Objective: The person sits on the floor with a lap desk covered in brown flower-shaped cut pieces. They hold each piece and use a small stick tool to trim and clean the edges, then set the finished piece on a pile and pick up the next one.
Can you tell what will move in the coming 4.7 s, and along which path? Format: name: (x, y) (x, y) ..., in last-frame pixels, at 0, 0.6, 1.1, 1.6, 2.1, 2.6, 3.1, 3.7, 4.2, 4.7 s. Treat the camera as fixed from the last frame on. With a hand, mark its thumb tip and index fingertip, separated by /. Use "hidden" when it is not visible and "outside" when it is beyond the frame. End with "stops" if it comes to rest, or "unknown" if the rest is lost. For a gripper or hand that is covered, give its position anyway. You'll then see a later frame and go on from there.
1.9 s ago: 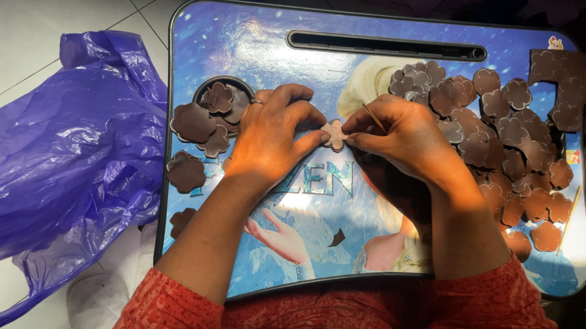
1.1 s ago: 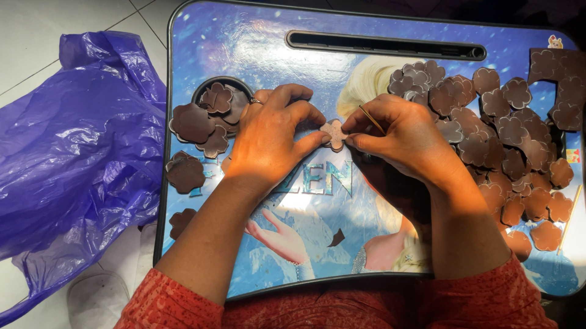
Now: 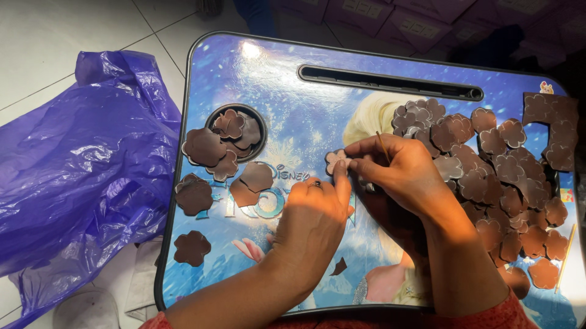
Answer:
thin wooden-colored stick tool: (383, 147) (384, 150) (384, 149) (382, 149) (382, 150) (381, 151) (381, 145) (373, 163) (357, 165) (362, 167)
left hand: (350, 210)/(337, 161) (328, 176)/(320, 141) (332, 174)/(325, 148) (327, 176)/(321, 153) (321, 173)/(322, 153) (317, 159)/(322, 150) (331, 167)/(331, 154) (331, 205)/(334, 168) (326, 234)/(322, 222) (324, 248)/(321, 228)
right hand: (355, 162)/(350, 154) (355, 171)/(356, 156) (355, 167)/(354, 153) (351, 166)/(350, 154) (353, 166)/(352, 154) (352, 168)/(350, 154) (359, 156)/(354, 152) (358, 158)/(350, 161) (338, 164)/(338, 168) (340, 165)/(339, 170)

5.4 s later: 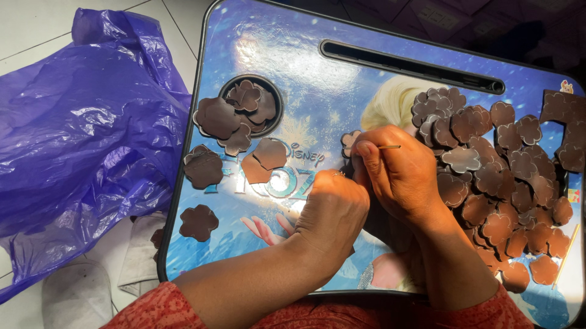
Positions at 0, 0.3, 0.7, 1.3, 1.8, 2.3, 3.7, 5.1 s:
thin wooden-colored stick tool: (383, 148) (383, 145) (382, 147) (401, 131) (390, 134) (389, 133) (394, 128) (401, 134)
left hand: (338, 214)/(336, 206) (335, 224)/(336, 206) (336, 217)/(336, 203) (340, 222)/(343, 167) (342, 218)/(345, 160) (340, 224)/(345, 163) (356, 194)/(351, 148) (355, 195)/(359, 142)
right hand: (363, 143)/(357, 149) (363, 138)/(360, 143) (362, 141)/(358, 147) (383, 126)/(371, 131) (376, 126)/(365, 134) (374, 127)/(366, 134) (380, 122)/(375, 129) (391, 125)/(386, 134)

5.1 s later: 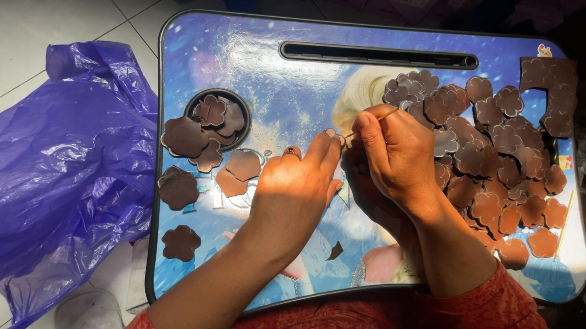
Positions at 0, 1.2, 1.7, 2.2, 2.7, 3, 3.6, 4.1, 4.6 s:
thin wooden-colored stick tool: (374, 123) (373, 126) (367, 130) (359, 137) (355, 139) (360, 137) (379, 118) (376, 118) (401, 118)
left hand: (338, 190)/(333, 137) (334, 155)/(330, 146) (332, 149)/(329, 144) (326, 151)/(324, 145) (329, 150)/(322, 145) (328, 149)/(325, 146) (344, 195)/(331, 145) (347, 194)/(330, 145) (315, 134)/(309, 124)
right hand: (362, 116)/(359, 125) (360, 118)/(357, 129) (351, 129)/(351, 135) (342, 138)/(340, 140) (337, 141)/(336, 141) (344, 137)/(343, 143) (371, 112)/(356, 119) (367, 111)/(360, 120) (412, 97)/(394, 113)

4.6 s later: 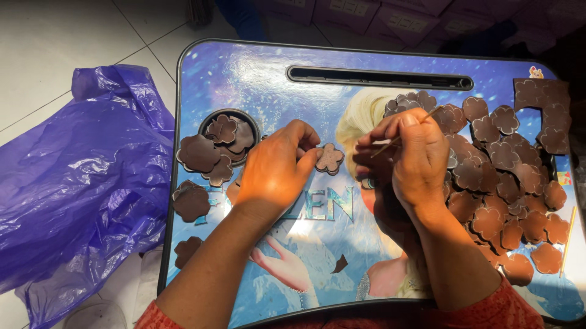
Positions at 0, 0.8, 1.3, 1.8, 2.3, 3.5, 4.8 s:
thin wooden-colored stick tool: (399, 137) hidden hidden (201, 141) (184, 163) (251, 122) (382, 134)
small tan flower template: (329, 158) (305, 113) (329, 126) (334, 128) (325, 133) hidden (349, 156)
dark brown flower cutout: (198, 153) (198, 153) (198, 153) (195, 146) (193, 141) hidden (343, 163)
left hand: (318, 152)/(312, 142) (290, 118)/(288, 108) (317, 129)/(328, 114) (335, 144)/(333, 113) (315, 128)/(325, 115) (307, 133)/(303, 119) (344, 181)/(328, 153)
right hand: (410, 118)/(392, 132) (332, 164)/(344, 139) (421, 123)/(436, 97) (213, 163)/(212, 138) (213, 155)/(206, 147) (277, 136)/(261, 99) (361, 149)/(356, 146)

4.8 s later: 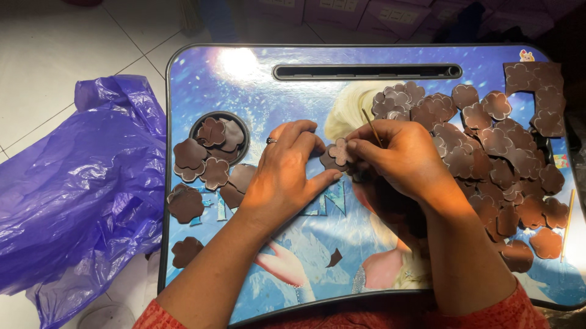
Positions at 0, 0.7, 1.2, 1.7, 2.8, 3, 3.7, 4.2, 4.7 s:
thin wooden-colored stick tool: (372, 128) (359, 137) (355, 142) (355, 142) (361, 142) stops
small tan flower template: (341, 152) (334, 160) stops
left hand: (335, 176)/(318, 149) (328, 178)/(319, 155) (319, 178)/(322, 155) (322, 174)/(319, 155) (324, 166)/(318, 156) stops
right hand: (351, 144)/(347, 142) (342, 154)/(342, 148) (343, 155)/(344, 145) (343, 156)/(345, 147) (352, 161)/(347, 150) stops

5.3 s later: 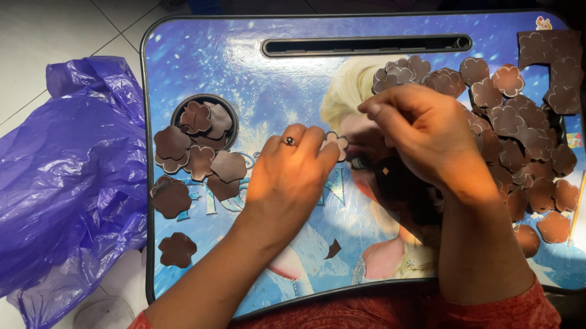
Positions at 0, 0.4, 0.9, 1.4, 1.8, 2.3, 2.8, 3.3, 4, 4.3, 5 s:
thin wooden-colored stick tool: (377, 121) (392, 117) (351, 138) (349, 135) (359, 126) (362, 119) (361, 125) (367, 122) (361, 125) (361, 123) (356, 128)
left hand: (322, 166)/(330, 150) (348, 198)/(333, 159) (330, 200)/(326, 199) (327, 202)/(327, 195) (338, 195)/(326, 186) (343, 195)/(326, 170) (343, 198)/(332, 149) (342, 199)/(334, 146) (341, 197)/(333, 144) (342, 196)/(335, 142) (337, 185)/(335, 146)
right hand: (377, 106)/(368, 106) (364, 116)/(354, 117) (331, 142)/(331, 145) (330, 141)/(331, 141) (340, 128)/(340, 128) (344, 121)/(344, 124) (344, 129)/(346, 129) (349, 126)/(352, 127) (345, 130)/(349, 130) (348, 127)/(354, 129) (343, 137)/(346, 136)

